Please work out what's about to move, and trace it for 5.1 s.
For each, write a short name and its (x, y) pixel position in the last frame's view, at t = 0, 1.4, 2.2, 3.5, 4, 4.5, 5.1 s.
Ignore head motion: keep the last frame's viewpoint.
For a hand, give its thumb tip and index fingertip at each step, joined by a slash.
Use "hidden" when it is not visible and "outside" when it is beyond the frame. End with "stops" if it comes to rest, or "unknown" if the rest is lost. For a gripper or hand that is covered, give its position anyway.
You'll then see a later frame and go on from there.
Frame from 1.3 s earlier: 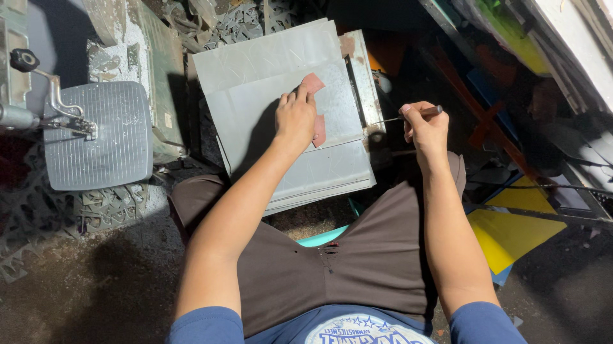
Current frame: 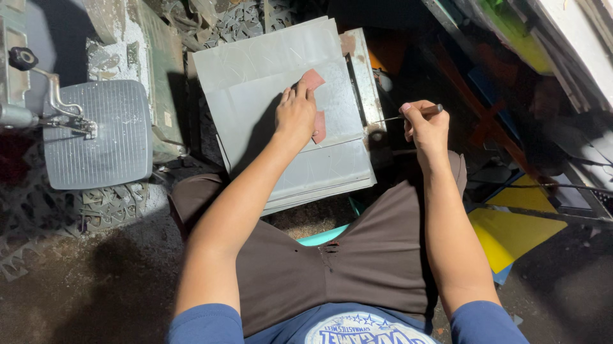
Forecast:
scratch awl with orange-brown handle: (410, 116) (409, 117) (411, 117) (409, 117) (409, 115) (389, 87) (349, 62)
left hand: (313, 133)/(306, 89) (314, 133)/(307, 90) (310, 130)/(306, 89) (311, 128)/(306, 93) (307, 115)/(308, 100) (310, 126)/(314, 112) (311, 122)/(314, 110)
right hand: (407, 104)/(403, 112) (406, 104)/(402, 112) (407, 105)/(402, 112) (406, 105)/(402, 112) (406, 105)/(402, 112) (382, 81)/(380, 80) (344, 57)/(345, 66)

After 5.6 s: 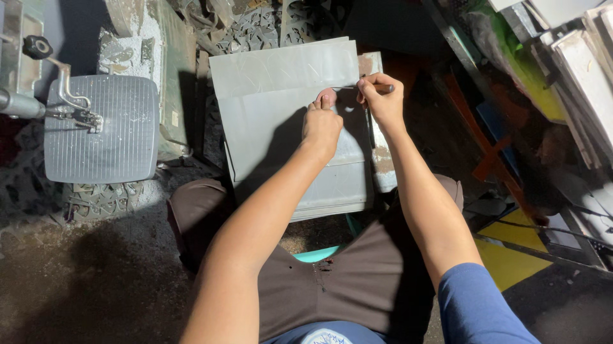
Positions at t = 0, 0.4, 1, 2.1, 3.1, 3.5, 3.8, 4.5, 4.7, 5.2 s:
scratch awl with orange-brown handle: (365, 88) (366, 87) (366, 92) (372, 102) (360, 118) (352, 123) (341, 127) (346, 134) (353, 125) (357, 106)
left hand: (321, 137)/(326, 126) (322, 136)/(325, 124) (318, 140)/(323, 127) (318, 139)/(322, 122) (321, 124)/(322, 120) (318, 137)/(320, 107) (319, 125)/(321, 101) (314, 136)/(322, 108) (319, 134)/(322, 101) (319, 145)/(322, 98)
right hand: (360, 81)/(360, 89) (361, 80)/(360, 90) (362, 85)/(362, 95) (369, 96)/(367, 104) (358, 111)/(356, 115) (351, 117)/(350, 119) (340, 123)/(340, 123) (343, 127)/(341, 133) (350, 120)/(348, 128) (352, 102)/(352, 109)

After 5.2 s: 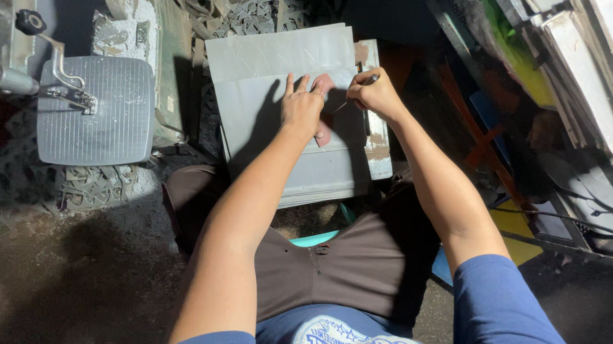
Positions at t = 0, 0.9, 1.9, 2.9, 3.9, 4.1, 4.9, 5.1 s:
scratch awl with orange-brown handle: (354, 96) (381, 87) (354, 125) (352, 132) (339, 157) (336, 159) (329, 161) (328, 164)
left hand: (316, 136)/(319, 88) (312, 136)/(315, 92) (310, 126)/(315, 102) (309, 125)/(316, 97) (313, 107)/(315, 103) (314, 109)/(316, 104) (318, 107)/(319, 97) (320, 104)/(321, 97)
right hand: (349, 91)/(349, 98) (382, 84)/(377, 89) (354, 119)/(349, 123) (350, 125)/(346, 131) (339, 152)/(337, 154) (335, 155)/(334, 156) (329, 155)/(326, 157) (328, 158)/(325, 159)

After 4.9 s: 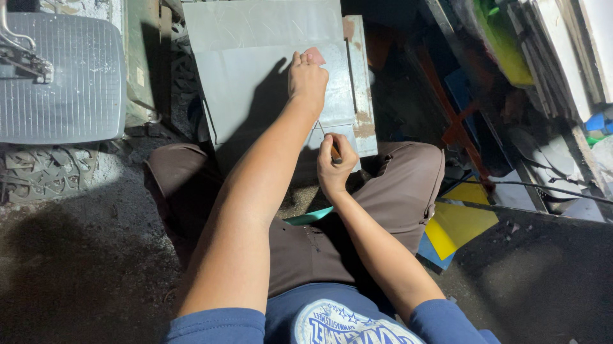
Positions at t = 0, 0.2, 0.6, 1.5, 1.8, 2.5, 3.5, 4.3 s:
scratch awl with orange-brown handle: (328, 142) (327, 145) (323, 149) (388, 141) (396, 69) (368, 27) (362, 46) (364, 51)
left hand: (311, 89)/(312, 79) (313, 86)/(313, 79) (313, 89)/(313, 82) (322, 89)/(323, 82) (320, 95)/(324, 81) (319, 94)/(322, 71) (325, 93)/(327, 85) (321, 88)/(323, 81)
right hand: (328, 136)/(325, 138) (327, 138)/(324, 140) (322, 140)/(320, 141) (389, 123)/(381, 126) (395, 62)/(393, 64) (362, 20)/(360, 28) (357, 39)/(354, 45) (362, 47)/(357, 52)

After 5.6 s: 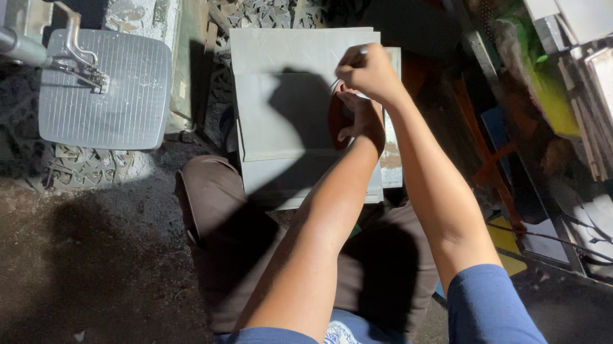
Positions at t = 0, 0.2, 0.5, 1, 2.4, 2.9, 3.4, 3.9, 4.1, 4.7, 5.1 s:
scratch awl with orange-brown handle: (348, 69) (328, 77) (331, 81) (329, 83) (322, 90) (323, 82) (327, 77) (336, 72) (339, 68) (349, 59) (362, 54)
left hand: (332, 135)/(345, 100) (338, 138)/(352, 104) (349, 148)/(362, 116) (350, 151)/(363, 122) (349, 150)/(364, 125) (348, 147)/(363, 124) (347, 143)/(363, 121) (345, 138)/(362, 116) (341, 135)/(358, 112) (338, 140)/(354, 106) (339, 139)/(349, 118)
right hand: (341, 71)/(341, 72) (323, 85)/(325, 82) (327, 89)/(332, 88) (327, 90)/(330, 89) (323, 98)/(325, 95) (321, 88)/(328, 87) (326, 81)/(329, 81) (333, 75)/(343, 80) (336, 69)/(345, 73) (348, 53)/(358, 58) (361, 43)/(371, 49)

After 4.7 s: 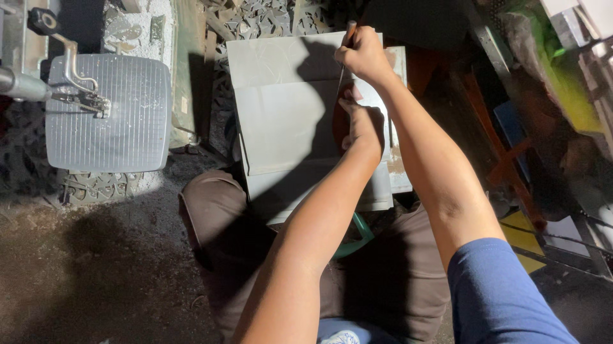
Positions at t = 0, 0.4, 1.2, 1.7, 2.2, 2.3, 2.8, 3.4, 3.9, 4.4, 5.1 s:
scratch awl with orange-brown handle: (344, 57) (357, 52) (378, 47) (386, 51) (441, 88) (448, 119) (350, 173) (333, 178) (328, 178) (334, 182) (339, 184)
left hand: (337, 140)/(352, 105) (337, 140)/(347, 117) (337, 135)/(349, 106) (338, 128)/(349, 101) (345, 115)/(346, 117) (336, 127)/(340, 120) (341, 102)/(343, 103) (339, 104)/(341, 106) (338, 105)/(341, 105) (336, 112)/(339, 107) (334, 113)/(337, 110)
right hand: (342, 52)/(352, 56) (355, 40)/(366, 47) (374, 35)/(382, 46) (383, 39)/(391, 49) (437, 76)/(436, 84) (441, 112)/(441, 110) (345, 174)/(348, 166) (327, 172)/(329, 158) (325, 171)/(327, 159) (331, 183)/(333, 178) (338, 191)/(338, 182)

